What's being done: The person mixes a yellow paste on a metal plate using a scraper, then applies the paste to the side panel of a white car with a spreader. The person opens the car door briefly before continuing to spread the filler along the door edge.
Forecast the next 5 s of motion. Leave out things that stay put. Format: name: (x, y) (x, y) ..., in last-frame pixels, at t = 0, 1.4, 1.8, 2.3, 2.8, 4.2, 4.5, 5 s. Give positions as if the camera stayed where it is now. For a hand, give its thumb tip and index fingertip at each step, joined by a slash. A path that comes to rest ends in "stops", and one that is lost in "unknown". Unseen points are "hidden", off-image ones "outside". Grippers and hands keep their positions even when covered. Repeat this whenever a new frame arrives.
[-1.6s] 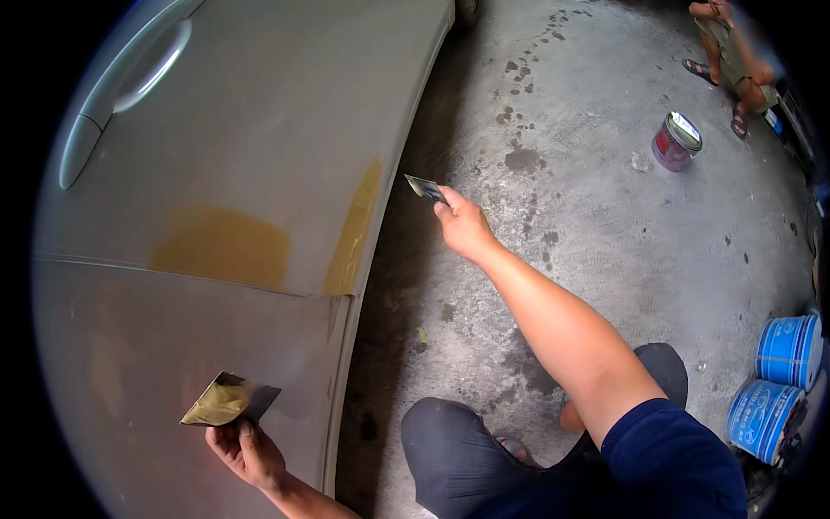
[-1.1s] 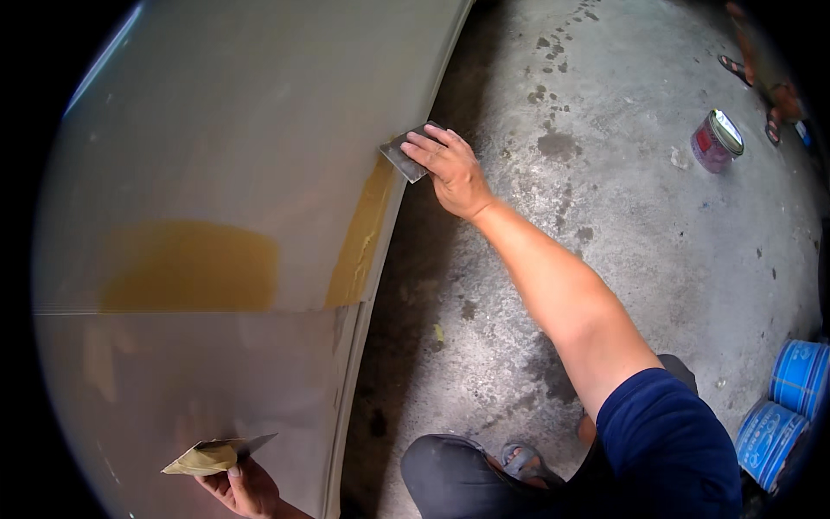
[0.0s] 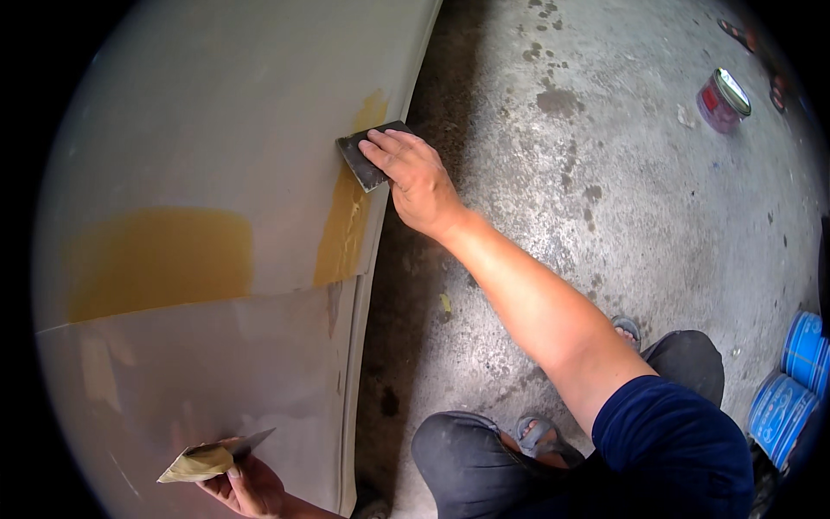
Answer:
metal plate with yellow filler: (214, 458) (210, 453) (212, 451) (210, 449) (302, 392) (307, 438) (305, 433) (302, 406)
dark rectangular spreader: (375, 154) (354, 256) (352, 280) (361, 337) (373, 414) (357, 217) (345, 269) (390, 390)
left hand: (228, 473)/(194, 454) (228, 473)/(192, 454) (226, 469)/(192, 450) (228, 470)/(189, 448) (338, 426)/(298, 396) (324, 464)/(288, 433) (321, 458)/(286, 428) (319, 443)/(283, 406)
right hand: (395, 166)/(368, 145) (370, 277)/(341, 249) (369, 300)/(340, 274) (378, 352)/(349, 332) (400, 412)/(362, 399) (374, 253)/(346, 208) (364, 310)/(334, 265) (426, 410)/(379, 393)

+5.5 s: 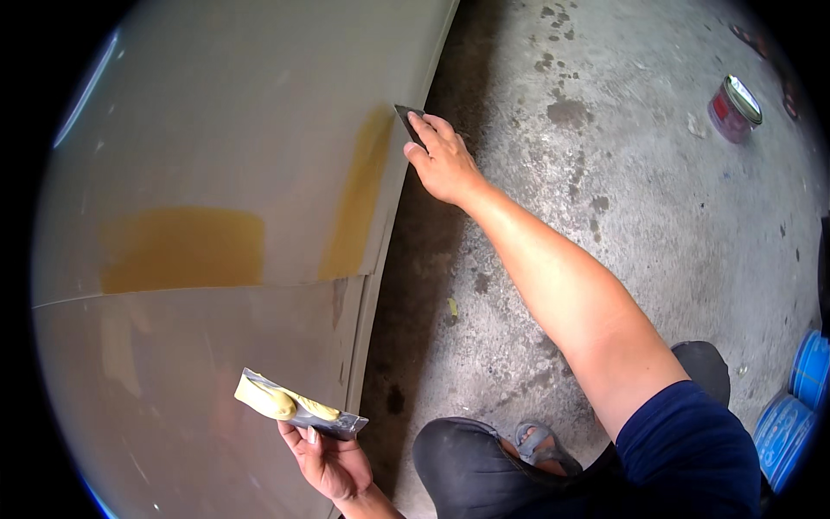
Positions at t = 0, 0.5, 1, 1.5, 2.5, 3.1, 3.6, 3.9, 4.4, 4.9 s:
metal plate with yellow filler: (298, 406) (303, 412) (308, 416) (306, 418) (288, 395) (294, 406) (297, 409) (313, 393) (308, 389) (312, 394)
dark rectangular spreader: (412, 127) (389, 150) (369, 215) (358, 269) (418, 209) (380, 222) (373, 281) (385, 308) (411, 191) (382, 296)
left hand: (310, 435)/(278, 404) (317, 441)/(286, 411) (319, 444)/(289, 413) (316, 445)/(288, 415) (303, 429)/(271, 394) (309, 438)/(276, 404) (311, 438)/(280, 405) (325, 423)/(297, 390) (318, 422)/(286, 387) (324, 425)/(294, 394)
right hand: (410, 149)/(416, 117) (383, 173)/(387, 140) (362, 244)/(366, 203) (352, 302)/(353, 258) (424, 229)/(424, 198) (380, 246)/(382, 215) (373, 309)/(371, 276) (392, 335)/(383, 302) (406, 208)/(413, 180) (387, 317)/(383, 288)

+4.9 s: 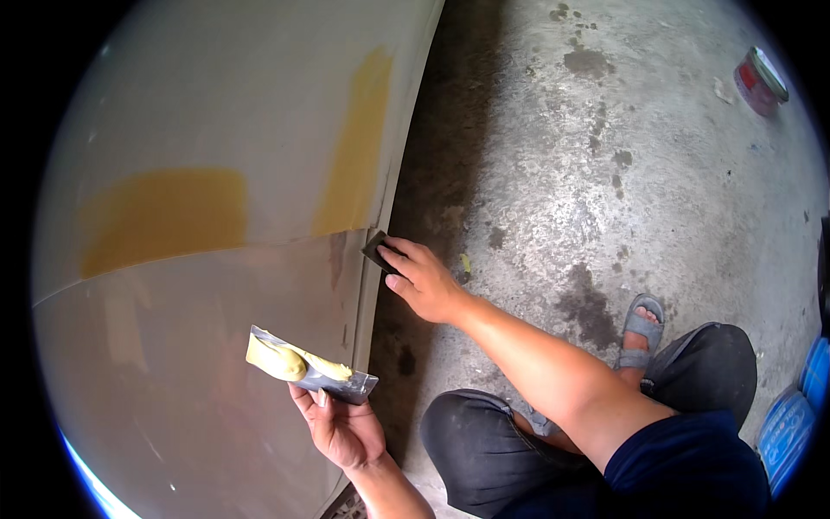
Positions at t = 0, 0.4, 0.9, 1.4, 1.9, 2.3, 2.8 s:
metal plate with yellow filler: (309, 366) (312, 352) (334, 368) (344, 367) (312, 341) (317, 336) (347, 371)
dark rectangular spreader: (385, 254) (418, 302) (354, 246) (397, 238) (432, 270) (412, 312) (388, 234)
left hand: (322, 399)/(291, 366) (326, 386)/(294, 352) (346, 400)/(320, 368) (355, 398)/(330, 369) (336, 376)/(305, 357) (340, 371)/(309, 359) (362, 401)/(334, 384)
right hand: (391, 278)/(386, 246) (431, 322)/(416, 296) (387, 247)/(358, 240) (417, 243)/(396, 231) (451, 316)/(428, 274) (444, 343)/(412, 310) (408, 246)/(385, 230)

